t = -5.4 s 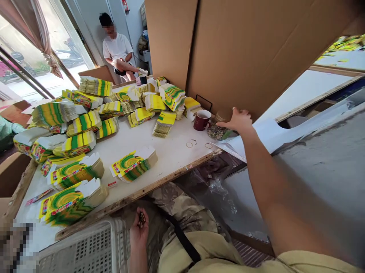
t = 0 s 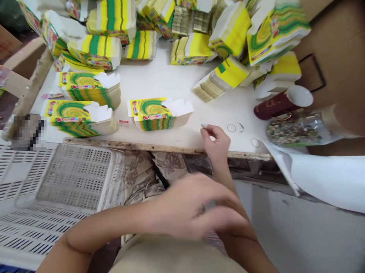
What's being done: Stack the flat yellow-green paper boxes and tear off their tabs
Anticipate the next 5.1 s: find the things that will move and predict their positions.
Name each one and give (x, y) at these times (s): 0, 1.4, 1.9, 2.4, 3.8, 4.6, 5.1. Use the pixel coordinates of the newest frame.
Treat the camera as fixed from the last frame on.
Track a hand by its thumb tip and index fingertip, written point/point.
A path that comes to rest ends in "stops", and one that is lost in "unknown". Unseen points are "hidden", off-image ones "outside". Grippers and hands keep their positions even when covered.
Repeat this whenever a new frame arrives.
yellow-green paper box: (155, 108) (107, 170) (98, 174) (116, 167) (117, 190) (100, 198) (101, 196)
left hand: (212, 214)/(211, 196) (95, 171)/(118, 156) (91, 168)/(109, 163) unknown
right hand: (204, 129)/(204, 127) (127, 177)/(131, 175) (121, 186)/(118, 177) (131, 171)/(128, 169) (127, 180)/(123, 170) (131, 188)/(126, 184) (126, 191)/(122, 163)

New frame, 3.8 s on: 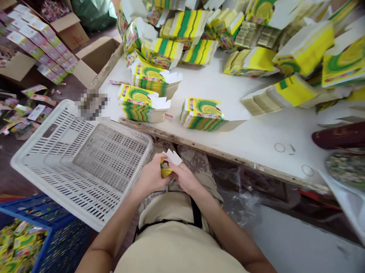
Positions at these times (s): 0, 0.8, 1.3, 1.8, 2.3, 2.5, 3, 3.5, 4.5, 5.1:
yellow-green paper box: (168, 165) (162, 165) (163, 163) (101, 155) stops
yellow-green paper box: (204, 108) (204, 108) (204, 108) (208, 106) (154, 149) (164, 149) (169, 156) (172, 165) (167, 161) (166, 159)
left hand: (168, 174)/(166, 157) (163, 173)/(163, 157) (156, 169)/(159, 156) (155, 167)/(153, 153) (146, 149)/(161, 139) (158, 153)/(162, 140) (171, 178)/(163, 145) (172, 176)/(173, 159) (171, 170)/(165, 148) (166, 166)/(159, 153)
right hand: (168, 163)/(162, 155) (170, 171)/(164, 166) (165, 172)/(167, 147) (215, 115)/(219, 105) (166, 165)/(165, 153) (170, 161)/(168, 152) (176, 168)/(167, 167) (174, 161)/(164, 148) (168, 171)/(161, 154) (169, 166)/(169, 146)

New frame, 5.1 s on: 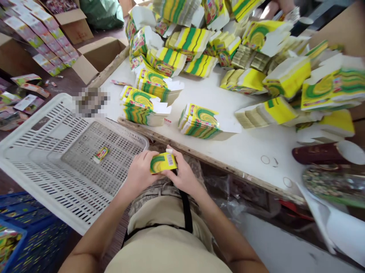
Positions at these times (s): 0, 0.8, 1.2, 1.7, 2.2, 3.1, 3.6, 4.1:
yellow-green paper box: (163, 162) (112, 157) stops
yellow-green paper box: (204, 117) (154, 155) (149, 155) (160, 151) (165, 161) (164, 164) (161, 165) (166, 165)
right hand: (166, 169)/(167, 150) (166, 168)/(170, 153) (158, 175)/(161, 162) (166, 161)/(166, 159) (172, 170)/(165, 173) (172, 167)/(162, 156) (167, 173)/(162, 166) (168, 161)/(168, 154)

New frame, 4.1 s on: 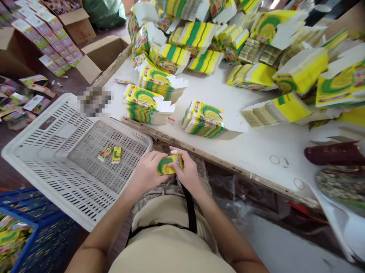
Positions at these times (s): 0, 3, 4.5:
yellow-green paper box: (169, 165) (111, 150) (111, 150)
yellow-green paper box: (206, 114) (171, 172) (160, 164)
left hand: (170, 172)/(168, 158) (169, 186)/(169, 166) (158, 172)/(155, 157)
right hand: (171, 160)/(171, 154) (165, 168)/(161, 159) (165, 170)/(167, 148)

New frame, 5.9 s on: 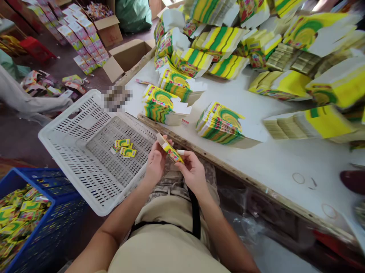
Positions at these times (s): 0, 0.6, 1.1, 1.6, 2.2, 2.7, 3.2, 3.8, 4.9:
yellow-green paper box: (171, 150) (167, 154) (164, 156) (172, 162) (169, 166) (169, 165) (126, 143) hidden hidden
yellow-green paper box: (225, 118) (225, 118) (225, 118) (225, 118) (225, 118) (225, 118) (225, 118) (200, 134) (175, 163)
left hand: (158, 151)/(165, 144) (164, 153)/(166, 152) (154, 151)/(157, 145) (174, 177)/(172, 156) (171, 175)/(172, 156) (169, 174)/(169, 158) (135, 152)/(121, 139) (181, 170)/(183, 148) (175, 183)/(173, 151)
right hand: (173, 163)/(175, 155) (170, 165)/(173, 162) (176, 165)/(173, 163) (176, 168)/(180, 150) (174, 170)/(168, 155) (178, 171)/(172, 166) (225, 137)/(233, 126) (209, 147)/(216, 144) (182, 169)/(174, 169)

